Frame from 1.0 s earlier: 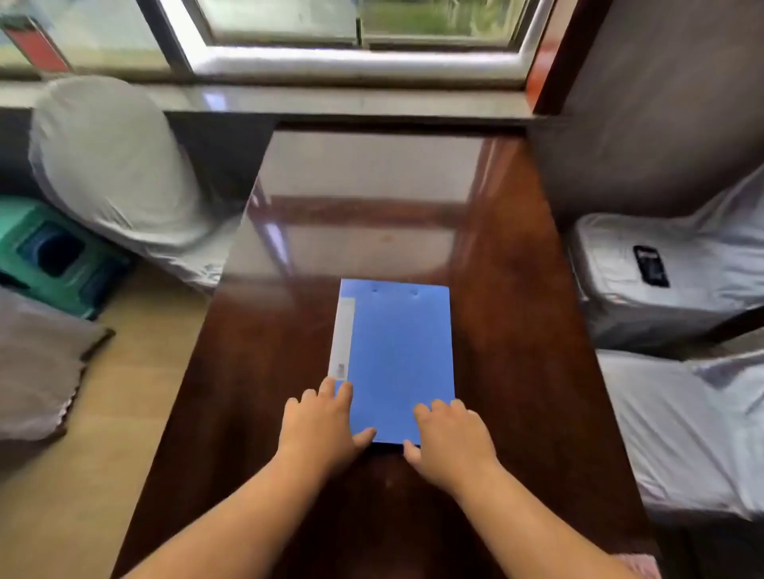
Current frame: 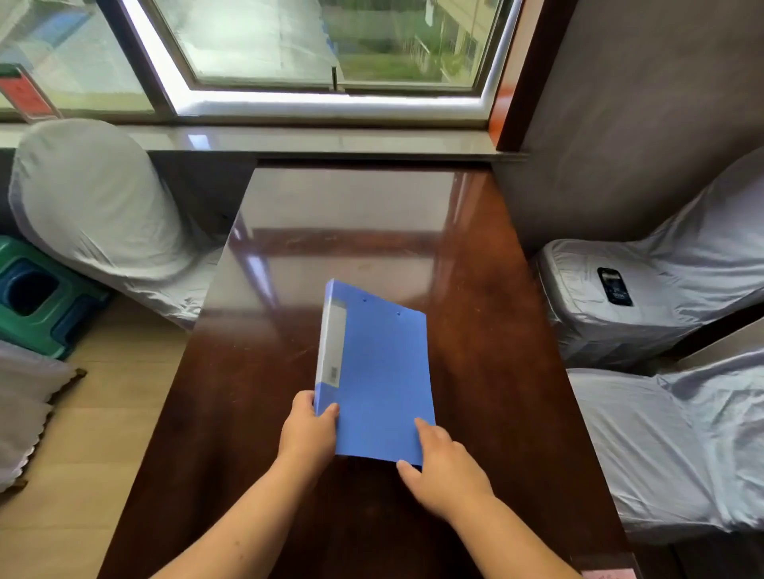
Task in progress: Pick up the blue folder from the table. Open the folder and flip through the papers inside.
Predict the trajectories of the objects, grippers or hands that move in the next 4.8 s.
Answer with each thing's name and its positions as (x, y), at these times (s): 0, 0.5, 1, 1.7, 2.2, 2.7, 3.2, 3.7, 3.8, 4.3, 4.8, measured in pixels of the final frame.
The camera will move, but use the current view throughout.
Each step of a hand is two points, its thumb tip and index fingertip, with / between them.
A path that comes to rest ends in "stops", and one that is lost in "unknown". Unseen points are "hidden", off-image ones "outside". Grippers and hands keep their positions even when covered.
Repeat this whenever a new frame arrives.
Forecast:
blue folder: (376, 372) (421, 65) outside outside outside outside outside outside outside outside outside
left hand: (330, 406)/(324, 402) (326, 135)/(211, 2) unknown
right hand: (398, 460)/(418, 414) (511, 138)/(492, 97) outside outside outside unknown

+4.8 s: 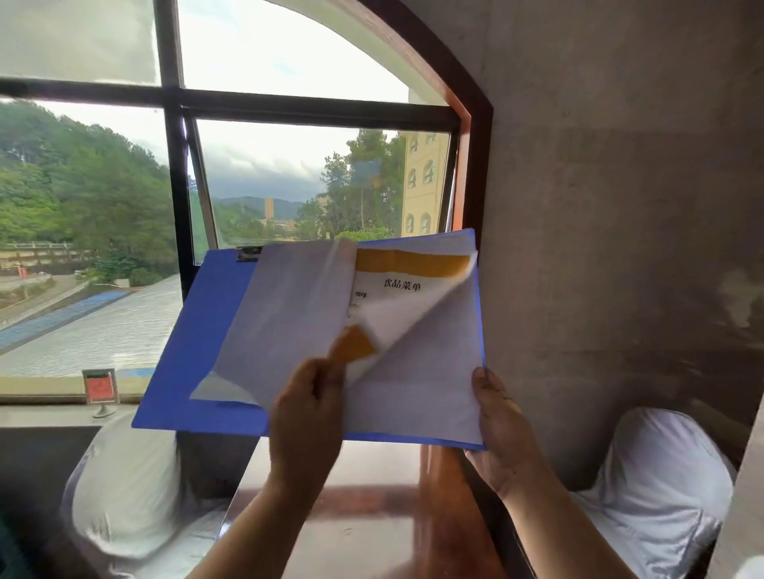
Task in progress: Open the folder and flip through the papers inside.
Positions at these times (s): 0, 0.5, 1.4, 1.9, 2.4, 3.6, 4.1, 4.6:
blue folder: (325, 340) (331, 342) (311, 334) (312, 339) (339, 331) (334, 329) (329, 332) (348, 329)
menu sheet with orange bands: (394, 301) (291, 339) (273, 329) (273, 329) hidden hidden hidden hidden
drink photo menu sheet with blank back: (424, 370) (424, 370) (397, 329) (401, 330) (283, 321) (288, 321) (281, 328) (286, 290)
left hand: (335, 365)/(333, 385) (251, 391)/(258, 389) (426, 424)/(401, 364) (392, 389)/(380, 399) (283, 365)/(276, 368) (263, 396)/(271, 419) (257, 401)/(266, 419) (332, 409)/(319, 380)
right hand: (476, 372)/(453, 364) (474, 368)/(451, 361) (468, 370)/(448, 361) (471, 369)/(444, 363) (487, 359)/(463, 350) (500, 365)/(479, 349) (496, 366)/(476, 352) (482, 365)/(460, 355)

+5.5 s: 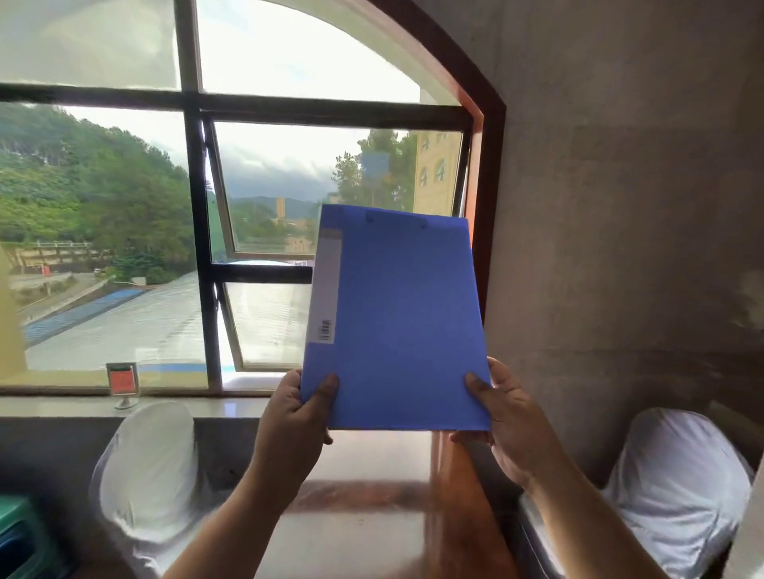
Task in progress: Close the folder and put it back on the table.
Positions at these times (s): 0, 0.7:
blue folder: (396, 320) outside
left hand: (335, 374)/(330, 383) outside
right hand: (465, 374)/(457, 355) outside

